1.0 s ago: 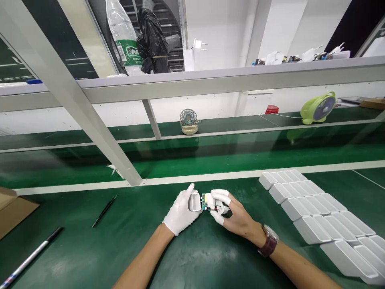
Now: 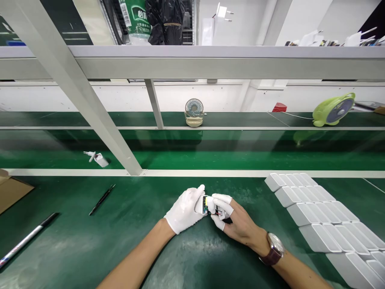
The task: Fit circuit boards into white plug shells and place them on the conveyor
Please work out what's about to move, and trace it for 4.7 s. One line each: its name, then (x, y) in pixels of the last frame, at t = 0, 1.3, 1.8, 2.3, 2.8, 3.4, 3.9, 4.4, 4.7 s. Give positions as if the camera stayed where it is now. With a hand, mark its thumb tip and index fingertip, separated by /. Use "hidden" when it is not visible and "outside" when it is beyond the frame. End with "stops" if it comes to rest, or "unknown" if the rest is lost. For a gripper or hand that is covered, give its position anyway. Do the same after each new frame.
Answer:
white plug shell: (200, 205) (199, 202) (202, 206) (201, 200) (204, 204) (201, 213) (198, 210) (203, 215) (204, 212)
circuit board with white plug cap: (211, 206) (212, 203) (212, 206) (208, 204) (204, 198) (200, 197) (200, 196) (203, 206) (202, 205)
left hand: (205, 207)/(204, 186) (204, 206)/(206, 188) (206, 212)/(210, 192) (203, 203)/(203, 189) (199, 204)/(200, 183) (194, 195)/(192, 199) (185, 198)/(186, 184) (197, 203)/(204, 197) (196, 198)/(201, 194)
right hand: (219, 215)/(214, 200) (218, 218)/(218, 193) (215, 219)/(216, 197) (216, 214)/(213, 197) (215, 217)/(205, 206) (211, 217)/(203, 206) (211, 215)/(202, 208) (208, 219)/(203, 207) (209, 219)/(209, 203)

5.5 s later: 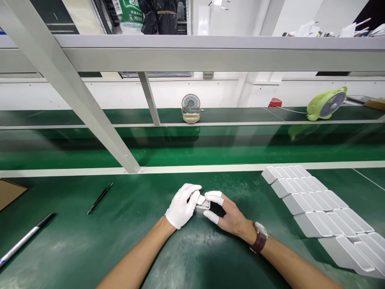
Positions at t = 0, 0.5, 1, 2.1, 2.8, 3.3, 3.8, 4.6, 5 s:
white plug shell: (203, 207) (203, 207) (203, 207) (203, 204) (203, 202) (200, 204) (202, 207) (210, 198) (208, 198)
circuit board with white plug cap: (201, 200) (202, 199) (202, 200) (201, 198) (199, 196) (201, 195) (201, 196) (206, 186) (208, 182)
left hand: (195, 193)/(201, 189) (196, 194)/(201, 189) (196, 193)/(201, 188) (206, 205)/(201, 183) (199, 201)/(198, 180) (194, 192)/(191, 176) (198, 189)/(198, 189) (209, 206)/(208, 187) (209, 206)/(209, 188)
right hand: (208, 213)/(206, 198) (208, 213)/(208, 199) (209, 212)/(207, 200) (210, 213)/(209, 205) (209, 215)/(201, 205) (207, 209)/(199, 203) (207, 211)/(201, 202) (214, 191)/(205, 195) (215, 196)/(212, 189)

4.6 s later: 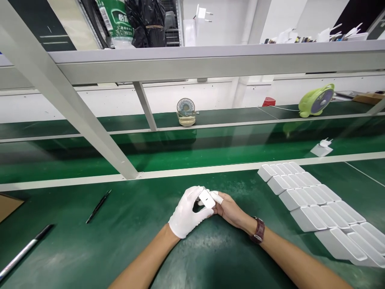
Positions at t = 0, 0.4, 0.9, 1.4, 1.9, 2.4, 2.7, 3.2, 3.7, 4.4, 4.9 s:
white plug shell: (207, 199) (206, 199) (206, 206) (210, 199) (210, 199) (205, 185) (189, 196) (185, 203) (192, 208) (194, 210) (195, 211)
circuit board with white plug cap: (203, 188) (205, 183) (204, 195) (206, 190) (206, 190) (207, 178) (194, 183) (187, 191) (190, 193) (194, 195) (195, 196)
black tweezers: (99, 206) (99, 206) (99, 206) (108, 209) (213, 203) (230, 176) (225, 180) (221, 207) (220, 218) (219, 220) (218, 222)
left hand: (207, 208)/(204, 189) (207, 208)/(206, 190) (182, 193)/(178, 181) (104, 218)/(102, 223) (193, 197)/(194, 193) (218, 190)/(209, 178) (189, 182)/(194, 179) (179, 185)/(190, 191) (190, 191)/(194, 194) (195, 193)/(200, 194) (195, 195)/(199, 196)
right hand: (210, 192)/(202, 197) (212, 197)/(209, 191) (212, 208)/(213, 189) (206, 235)/(198, 227) (219, 209)/(211, 212) (244, 172)/(231, 172) (232, 186)/(227, 177) (215, 209)/(212, 205) (212, 224)/(206, 216) stops

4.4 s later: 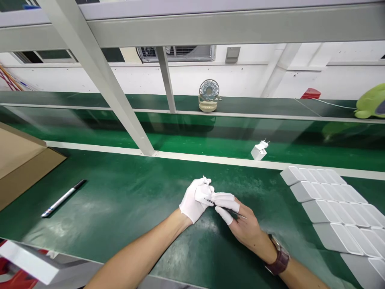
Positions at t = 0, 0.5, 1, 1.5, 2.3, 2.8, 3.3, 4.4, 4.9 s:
black tweezers: (227, 210) (227, 212) (226, 209) (227, 209) (231, 216) (231, 217) (230, 210) (235, 194) (234, 191)
left hand: (207, 179)/(211, 181) (207, 181)/(211, 182) (206, 183)/(210, 183) (208, 182)/(209, 184) (207, 181)/(213, 183) (208, 181)/(214, 183) (211, 185)/(211, 184) (219, 196)/(206, 172) (217, 199)/(210, 174)
right hand: (220, 211)/(215, 202) (220, 214)/(214, 204) (217, 211)/(212, 204) (217, 212)/(213, 204) (221, 214)/(214, 206) (222, 215)/(215, 208) (220, 213)/(213, 206) (230, 192)/(224, 180) (228, 192)/(223, 180)

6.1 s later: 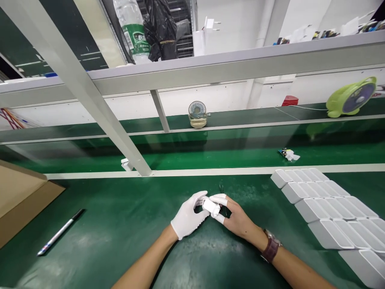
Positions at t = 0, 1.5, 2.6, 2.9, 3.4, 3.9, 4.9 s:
white plug shell: (210, 206) (240, 192) (193, 198) (192, 193) (188, 198) (196, 205) (203, 203)
circuit board with white plug cap: (215, 210) (241, 181) (184, 188) (180, 186) (185, 188) (197, 196) (199, 200)
black tweezers: (223, 195) (223, 195) (223, 195) (224, 207) (225, 197) (228, 194) (219, 188)
circuit board with white plug cap: (289, 154) (289, 154) (289, 154) (289, 154) (289, 154) (289, 154) (196, 156)
left hand: (208, 212)/(207, 194) (206, 205)/(209, 202) (188, 184)/(200, 188) (184, 186)/(190, 181) (174, 184)/(186, 187) (206, 211)/(198, 189) (200, 163)/(195, 156)
right hand: (214, 214)/(210, 200) (248, 197)/(243, 188) (231, 199)/(214, 192) (232, 203)/(218, 201) (224, 204)/(221, 195) (225, 200)/(223, 195) (223, 207)/(215, 202)

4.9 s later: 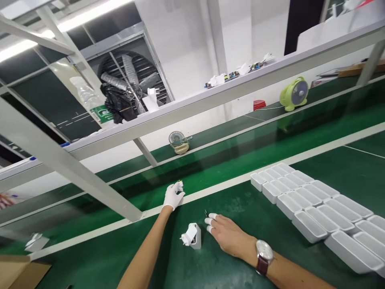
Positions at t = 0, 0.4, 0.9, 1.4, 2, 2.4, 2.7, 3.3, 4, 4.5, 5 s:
white plug shell: (195, 238) (195, 238) (195, 238) (199, 237) (198, 248) (202, 247) (206, 248) (208, 253) (190, 248) stops
circuit board with white plug cap: (189, 235) (189, 235) (189, 235) (197, 235) (202, 249) (208, 252) (212, 253) (211, 252) (205, 242) (203, 241) (203, 236)
black tweezers: (207, 214) (208, 210) (208, 213) (206, 225) (206, 225) (206, 225) (206, 225) (206, 225) (206, 225) (206, 225) hidden
circuit board with white plug cap: (179, 186) (214, 189) (239, 218) stops
left hand: (186, 191)/(181, 185) (213, 188)/(210, 188) (188, 222)/(194, 198) (206, 247)/(202, 226) (202, 245)/(199, 235) (199, 241)/(201, 238) (200, 243)/(204, 240) (205, 250)/(205, 251) (200, 255)/(191, 229) (196, 250)/(187, 227) (196, 254)/(187, 226)
right hand: (215, 233)/(208, 230) (214, 232)/(210, 229) (216, 233)/(207, 229) (218, 224)/(214, 219) (204, 249)/(195, 238) (206, 260)/(208, 251) (211, 257)/(214, 261) (209, 253)/(210, 259) (212, 248)/(212, 253) (206, 254)/(203, 233) (212, 247)/(201, 232)

